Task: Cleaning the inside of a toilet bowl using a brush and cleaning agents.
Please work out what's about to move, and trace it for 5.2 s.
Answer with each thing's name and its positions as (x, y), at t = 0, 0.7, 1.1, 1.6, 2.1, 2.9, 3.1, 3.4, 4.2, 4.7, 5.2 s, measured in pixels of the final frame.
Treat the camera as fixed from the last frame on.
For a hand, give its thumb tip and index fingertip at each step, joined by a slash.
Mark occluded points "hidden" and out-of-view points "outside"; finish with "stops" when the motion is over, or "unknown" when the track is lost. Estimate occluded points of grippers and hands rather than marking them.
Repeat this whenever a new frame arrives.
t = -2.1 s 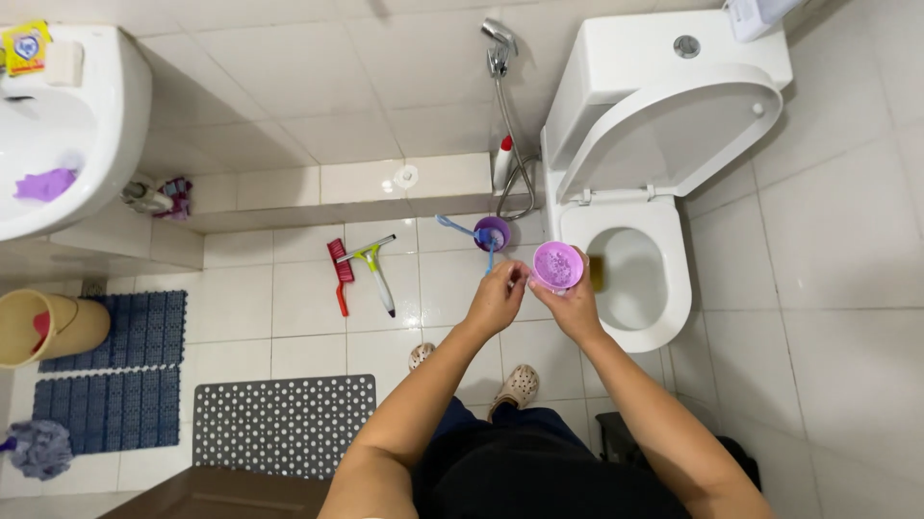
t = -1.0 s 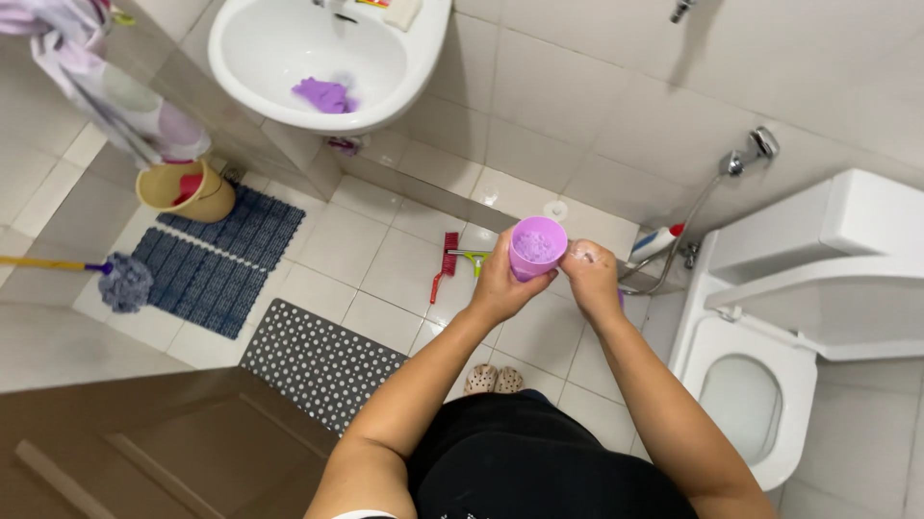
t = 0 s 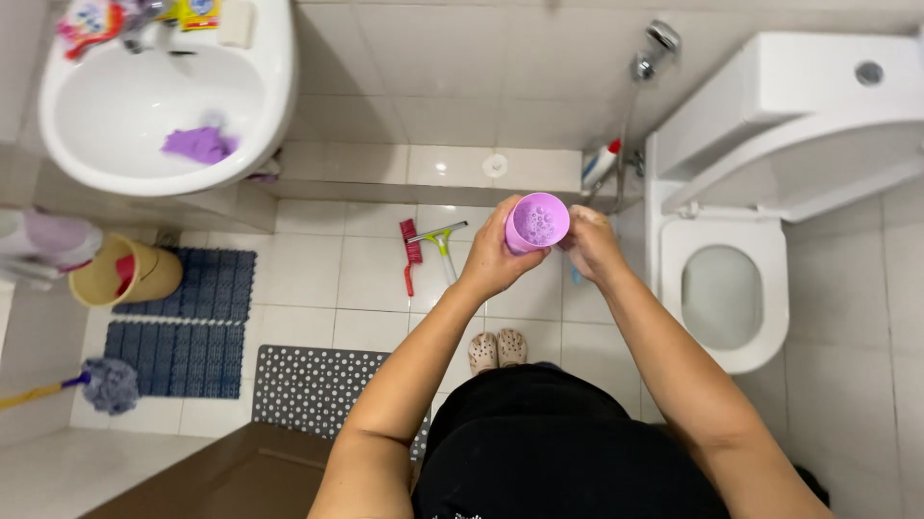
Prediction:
pink plastic cup: (537, 223) (710, 300) (770, 340) (753, 336) (776, 343) (834, 199) (835, 183) (826, 191) (824, 261) (843, 249) (858, 175)
white toilet seat: (723, 294) (723, 294) (723, 294) (723, 294) (743, 290) (823, 171) (819, 163) (827, 173) (880, 196) (875, 207) (844, 168)
left hand: (546, 251)/(525, 198) (718, 327)/(715, 287) (774, 360)/(778, 320) (753, 355)/(760, 319) (780, 364)/(779, 331) (842, 214)/(835, 175) (838, 202)/(838, 167) (828, 213)/(824, 173) (839, 287)/(822, 244) (843, 274)/(840, 227) (864, 192)/(852, 156)
right hand: (559, 216)/(565, 221) (713, 308)/(708, 304) (753, 361)/(746, 358) (710, 365)/(710, 370) (755, 366)/(740, 362) (884, 149)/(869, 155) (870, 141)/(861, 137) (872, 148)/(855, 146) (845, 269)/(820, 252) (906, 220)/(885, 209) (897, 143)/(885, 136)

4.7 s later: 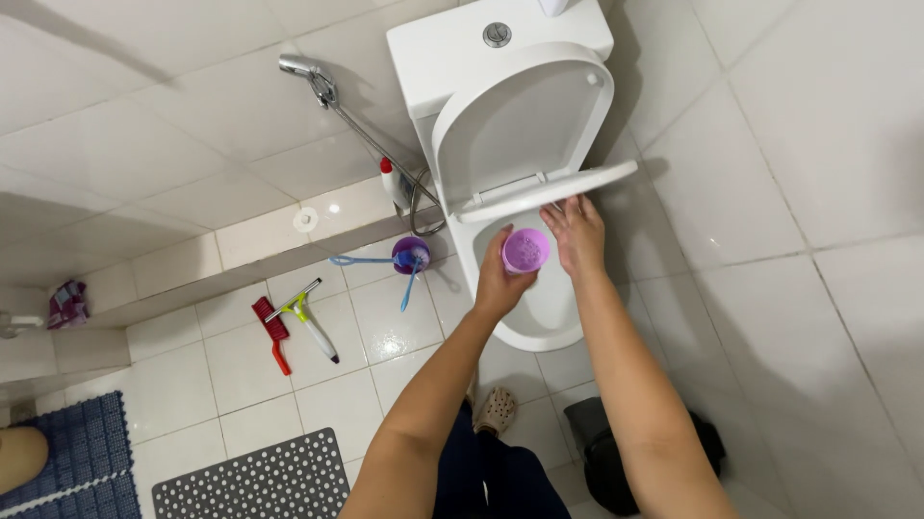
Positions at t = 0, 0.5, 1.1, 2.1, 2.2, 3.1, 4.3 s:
pink plastic cup: (524, 251) (507, 170) (507, 144) (514, 144) (514, 145) (521, 222) (405, 343)
white toilet seat: (546, 192) (529, 153) (529, 148) (527, 152) (528, 154) (511, 171) (511, 171)
left hand: (536, 275)/(511, 230) (521, 184)/(493, 153) (522, 157)/(491, 126) (528, 157)/(498, 129) (528, 158)/(496, 129) (530, 238)/(504, 210) (314, 312)/(311, 317)
right hand: (573, 196)/(564, 186) (542, 119)/(538, 113) (540, 113)/(533, 111) (548, 105)/(539, 110) (549, 105)/(542, 111) (516, 247)/(522, 210) (383, 356)/(408, 327)

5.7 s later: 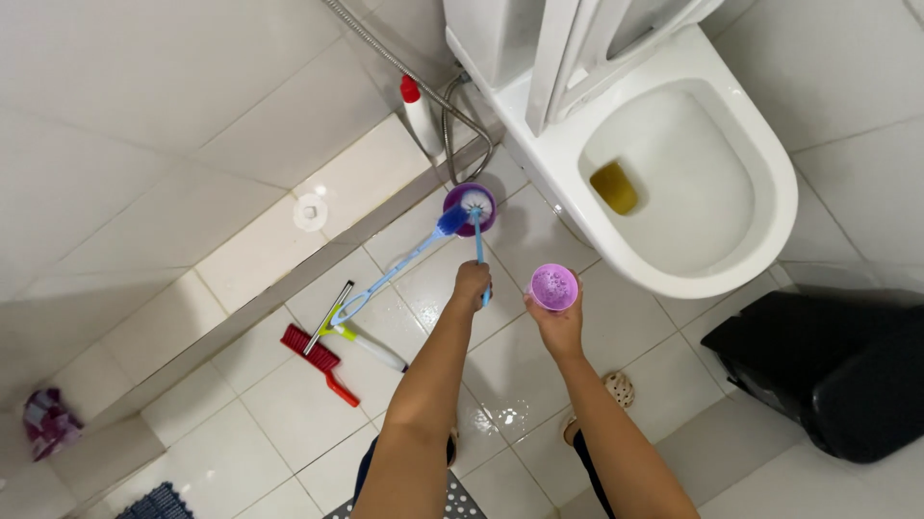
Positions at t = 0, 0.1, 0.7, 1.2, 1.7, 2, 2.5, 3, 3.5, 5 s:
pink plastic cup: (553, 288) (548, 289) (573, 276) (750, 225) (817, 170) (791, 134) (785, 114) (814, 91) (828, 123) (803, 116)
light blue toilet brush with round white head: (479, 248) (472, 243) (488, 257) (608, 188) (601, 173) (592, 157) (629, 170) (694, 165) (687, 202) (593, 180)
left hand: (487, 269)/(488, 269) (477, 268)/(478, 269) (481, 314)/(472, 297) (583, 294)/(575, 254) (606, 219)/(595, 214) (608, 207)/(590, 203) (641, 229)/(626, 223) (724, 232)/(701, 221) (710, 255)/(696, 272) (603, 223)/(584, 221)
right hand: (526, 296)/(557, 270) (522, 300)/(554, 270) (542, 288)/(578, 256) (719, 245)/(766, 198) (787, 193)/(826, 142) (769, 156)/(803, 107) (780, 142)/(808, 80) (797, 119)/(846, 61) (803, 143)/(838, 102) (789, 141)/(815, 89)

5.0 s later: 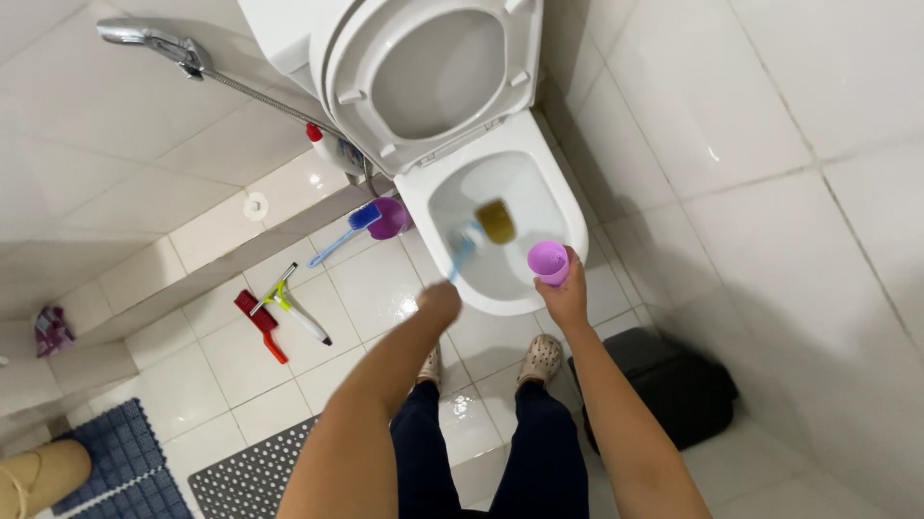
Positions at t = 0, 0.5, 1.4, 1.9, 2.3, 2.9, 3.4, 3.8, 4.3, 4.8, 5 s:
pink plastic cup: (549, 262) (549, 247) (560, 258) (565, 260) (572, 271) (557, 278) (561, 265) (559, 260) (523, 280) (518, 221) (502, 224)
light blue toilet brush with round white head: (461, 257) (500, 236) (493, 245) (508, 230) (512, 217) (521, 282) (503, 225) (517, 257) (453, 242) (445, 256) (392, 245)
left hand: (449, 296)/(442, 290) (486, 280)/(482, 272) (482, 285)/(481, 292) (502, 274)/(500, 282) (509, 260)/(509, 269) (492, 338)/(487, 335) (501, 263)/(507, 273) (512, 292)/(513, 306) (437, 311)/(436, 278) (413, 313)/(412, 289) (381, 317)/(377, 297)
right hand: (535, 279)/(561, 244) (541, 263)/(563, 226) (546, 275)/(567, 241) (548, 275)/(577, 242) (555, 285)/(586, 254) (556, 295)/(571, 264) (561, 287)/(576, 247) (568, 280)/(565, 243) (541, 293)/(519, 263) (508, 246)/(530, 202) (485, 247)/(517, 214)

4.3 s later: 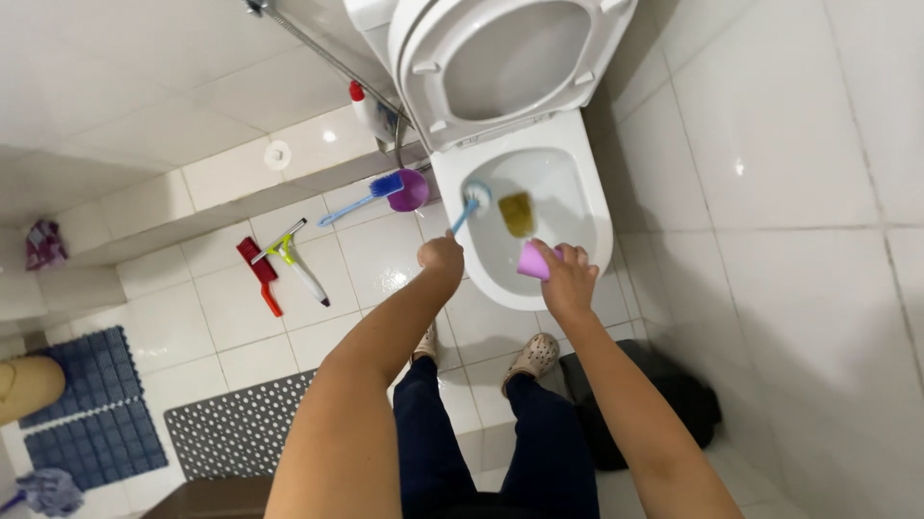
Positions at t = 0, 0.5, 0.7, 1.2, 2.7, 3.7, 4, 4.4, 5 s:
pink plastic cup: (536, 261) (543, 202) (526, 203) (509, 210) (651, 226) (588, 361) (553, 366) (518, 346) (489, 298)
light blue toilet brush with round white head: (466, 212) (459, 226) (407, 208) (415, 197) (577, 196) (468, 305) (463, 333) (408, 250) (406, 215)
left hand: (442, 280)/(443, 246) (420, 280)/(421, 255) (388, 280)/(385, 258) (370, 257)/(373, 237) (533, 247)/(534, 234) (422, 349)/(426, 329) (412, 381)/(415, 358) (376, 314)/(376, 295) (370, 276)/(372, 258)
right hand: (551, 276)/(534, 244) (529, 226)/(558, 184) (506, 224)/(542, 194) (483, 224)/(528, 202) (622, 238)/(663, 215) (555, 357)/(599, 353) (521, 365)/(562, 355) (488, 348)/(526, 335) (457, 305)/(501, 287)

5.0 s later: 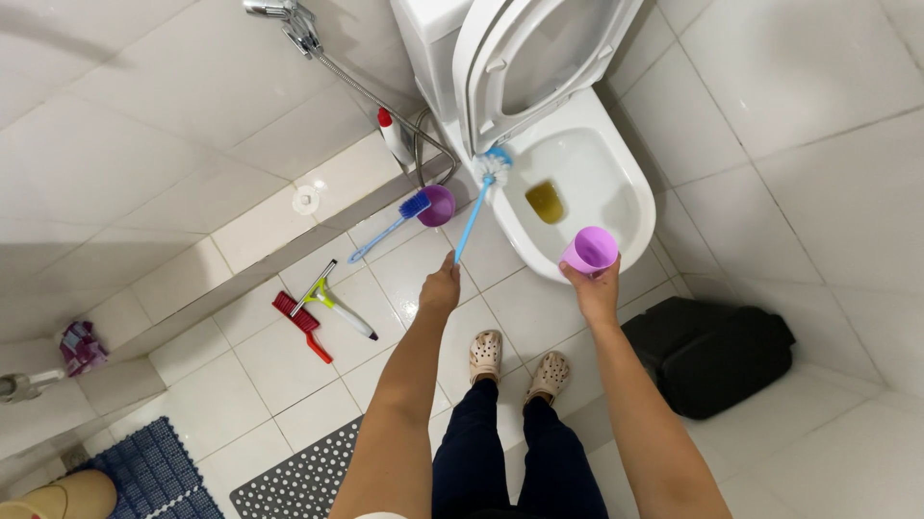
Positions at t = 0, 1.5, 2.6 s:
pink plastic cup: (591, 251) (685, 183) (521, 276)
light blue toilet brush with round white head: (479, 203) (605, 178) (412, 268)
left hand: (457, 267)/(451, 253) (586, 232)/(579, 223) (401, 341)/(400, 336)
right hand: (562, 264)/(598, 239) (658, 196)/(688, 172) (493, 298)/(529, 260)

